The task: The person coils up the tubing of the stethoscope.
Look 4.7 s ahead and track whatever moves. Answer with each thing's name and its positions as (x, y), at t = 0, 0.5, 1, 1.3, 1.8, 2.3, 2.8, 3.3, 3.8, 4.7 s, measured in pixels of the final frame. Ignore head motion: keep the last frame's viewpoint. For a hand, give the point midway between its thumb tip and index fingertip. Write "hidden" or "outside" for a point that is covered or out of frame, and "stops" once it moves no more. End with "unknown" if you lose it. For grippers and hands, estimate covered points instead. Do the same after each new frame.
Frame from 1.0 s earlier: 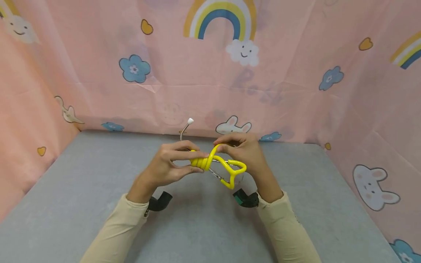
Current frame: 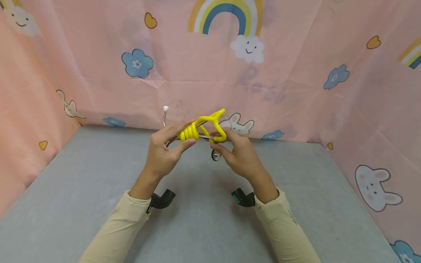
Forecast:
yellow stethoscope: (197, 130) (195, 130) (197, 133) (202, 135) (208, 137) (207, 133) (203, 129) (209, 133) (213, 134) hidden
left hand: (201, 132) (199, 129) (202, 133) (206, 136) (212, 138) (210, 135) (205, 133) (209, 137) (213, 140) unknown
right hand: (217, 142) (209, 153) (209, 153) (215, 145) (217, 139) (224, 136) (221, 136) (225, 133) (231, 130) unknown

